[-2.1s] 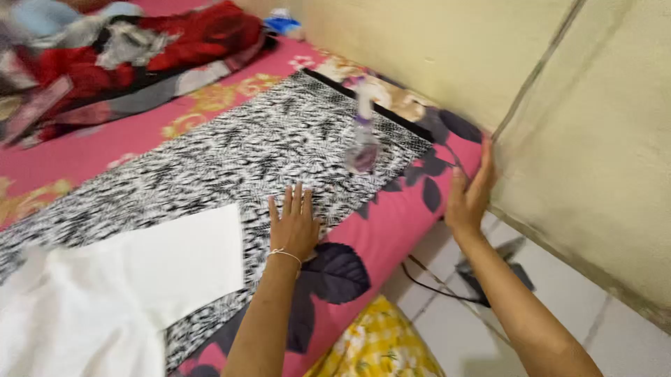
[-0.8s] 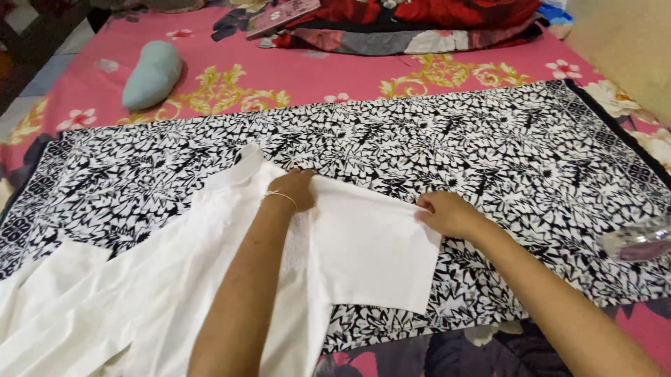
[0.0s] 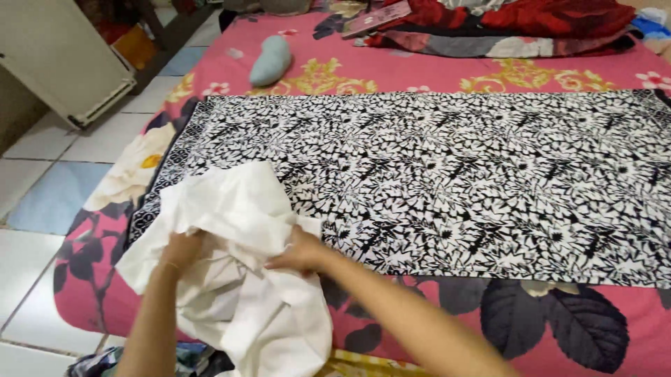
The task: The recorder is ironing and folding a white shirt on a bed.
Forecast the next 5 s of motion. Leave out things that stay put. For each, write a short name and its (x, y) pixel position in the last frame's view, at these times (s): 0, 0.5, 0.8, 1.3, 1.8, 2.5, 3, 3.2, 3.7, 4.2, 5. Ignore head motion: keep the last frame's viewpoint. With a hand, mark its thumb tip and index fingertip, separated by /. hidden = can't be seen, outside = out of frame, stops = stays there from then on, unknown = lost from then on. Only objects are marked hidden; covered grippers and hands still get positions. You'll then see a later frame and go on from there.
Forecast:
white shirt: (239, 257) (232, 213) (368, 26) (382, 106) (368, 138) (369, 133) (372, 134) (372, 138) (367, 143) (365, 139) (363, 137)
left hand: (202, 231)/(194, 229) (186, 100)/(169, 97) outside (320, 177)/(315, 178) (283, 216)/(290, 205) (399, 206)/(385, 178) (340, 239)/(354, 216) (323, 233)/(333, 219) (316, 240)/(323, 233) (384, 203)/(386, 184) (402, 216)/(386, 185)
right hand: (265, 262)/(283, 237) (307, 156)/(311, 160) unknown

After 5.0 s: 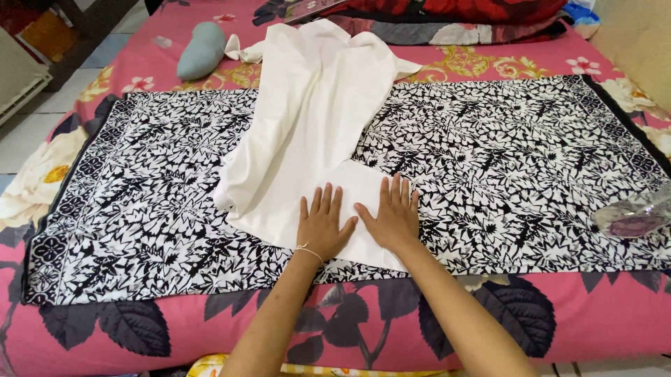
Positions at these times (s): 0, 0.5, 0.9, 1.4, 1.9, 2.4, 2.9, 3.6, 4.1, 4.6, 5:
clear spray bottle with purple nozzle: (642, 216) (642, 216) (642, 216) (642, 216) (669, 205) (574, 218) (506, 286) (496, 292) (526, 301) (551, 272) (657, 212)
left hand: (355, 220)/(336, 187) (354, 218)/(337, 186) (425, 203)/(404, 165) (640, 218)/(625, 163) (648, 223)/(644, 191) (485, 200)/(475, 170) (285, 211)/(271, 189) (249, 218)/(245, 200) (250, 219)/(245, 202) (269, 204)/(263, 189) (426, 170)/(425, 147)
right hand: (356, 206)/(389, 177) (356, 205)/(389, 176) (450, 171)/(506, 132) (656, 165)/outside (666, 170)/outside (566, 179)/(570, 174) (459, 264)/(448, 241) (456, 273)/(444, 258) (485, 277)/(470, 257) (524, 253)/(512, 224) (631, 178)/(670, 146)

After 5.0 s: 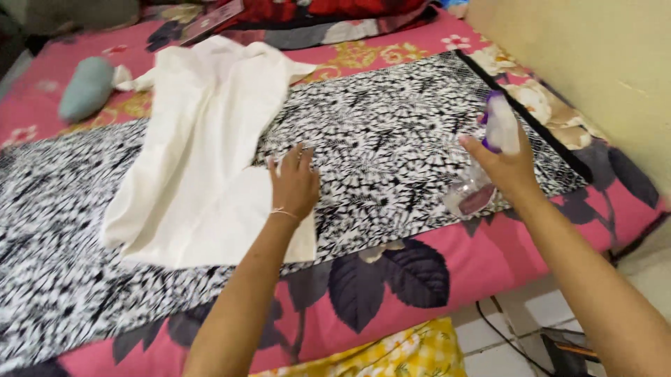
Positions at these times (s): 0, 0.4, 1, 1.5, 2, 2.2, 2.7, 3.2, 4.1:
clear spray bottle with purple nozzle: (484, 168) (543, 142) (559, 151) (532, 149) stops
dark gray electric iron: (571, 352) (571, 352) (571, 352) (571, 352) (571, 352) (583, 360) (589, 354) (558, 288) (316, 233)
left hand: (315, 171)/(308, 150) (454, 182)/(448, 158) (479, 198)/(467, 170) (588, 262)/(584, 221) (603, 357)/(604, 316) (587, 369)/(587, 326) (555, 326)/(556, 286) (452, 232)/(452, 200) (201, 248)/(184, 230)
right hand: (462, 143)/(484, 110) (532, 114)/(585, 91) (560, 142)/(637, 118) outside (629, 376)/outside outside (601, 357)/(605, 367) (573, 276)/(586, 277) (281, 233)/(295, 212)

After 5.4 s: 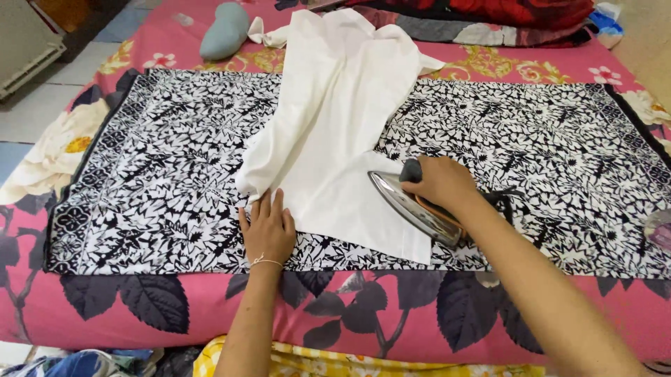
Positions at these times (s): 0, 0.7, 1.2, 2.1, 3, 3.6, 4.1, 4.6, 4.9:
dark gray electric iron: (425, 204) (430, 185) (359, 186) (394, 165) (354, 187) (375, 171) (364, 180) (341, 205) (358, 187)
left hand: (286, 212)/(278, 191) (279, 210)/(265, 192) (246, 194)/(241, 199) (254, 193)/(243, 204) (247, 207)/(222, 190) stops
right hand: (402, 190)/(419, 177) (401, 182)/(416, 161) (337, 197)/(351, 174) (366, 169)/(378, 153) (326, 192)/(334, 176) (344, 171)/(356, 156) (334, 182)/(346, 169) (310, 215)/(319, 197) (328, 197)/(337, 178)

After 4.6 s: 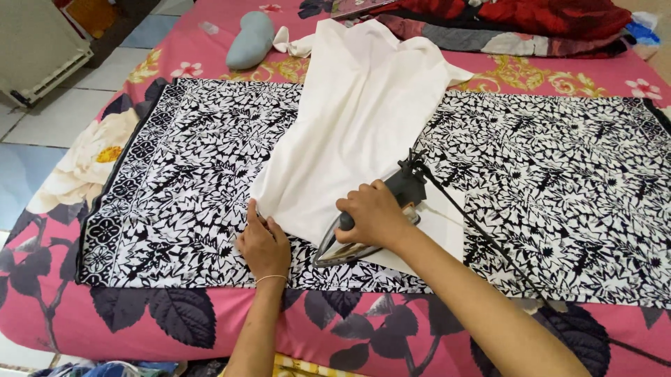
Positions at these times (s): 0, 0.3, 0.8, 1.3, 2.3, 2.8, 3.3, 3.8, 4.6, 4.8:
dark gray electric iron: (372, 222) (390, 203) (429, 178) (442, 187) (449, 199) (451, 212) (387, 240) (434, 261) (406, 268) (388, 265)
left hand: (270, 220)/(251, 200) (270, 221)/(249, 200) (270, 219)/(250, 199) (268, 218)/(238, 200) (380, 226)/(365, 196) (331, 237)/(320, 206) (290, 239)/(289, 217) stops
right hand: (340, 231)/(349, 212) (358, 212)/(368, 192) (398, 175)/(410, 158) (409, 181)/(422, 169) (411, 173)/(434, 172) (414, 195)/(435, 190) (346, 229)/(365, 217) (390, 247)/(413, 234) (361, 247)/(389, 239) (344, 241)/(369, 236)

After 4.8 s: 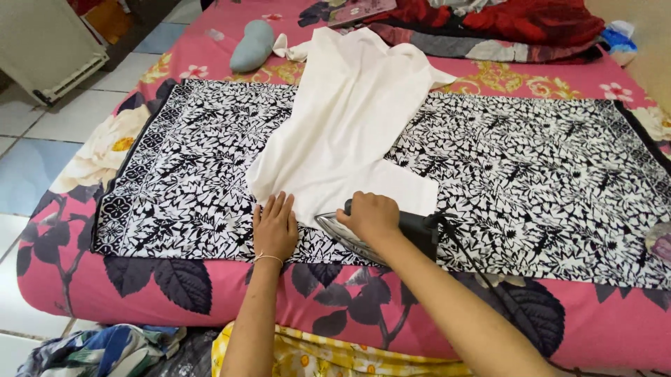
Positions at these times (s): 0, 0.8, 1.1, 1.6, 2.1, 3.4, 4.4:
dark gray electric iron: (377, 232) (378, 228) (411, 224) (370, 207) (395, 180) (371, 185) (446, 179)
right hand: (338, 211)/(361, 208) (341, 208)/(364, 203) (370, 204)/(395, 198) (336, 190)/(358, 184) (362, 176)/(380, 164) (339, 179)/(357, 172) (414, 161)/(433, 158)

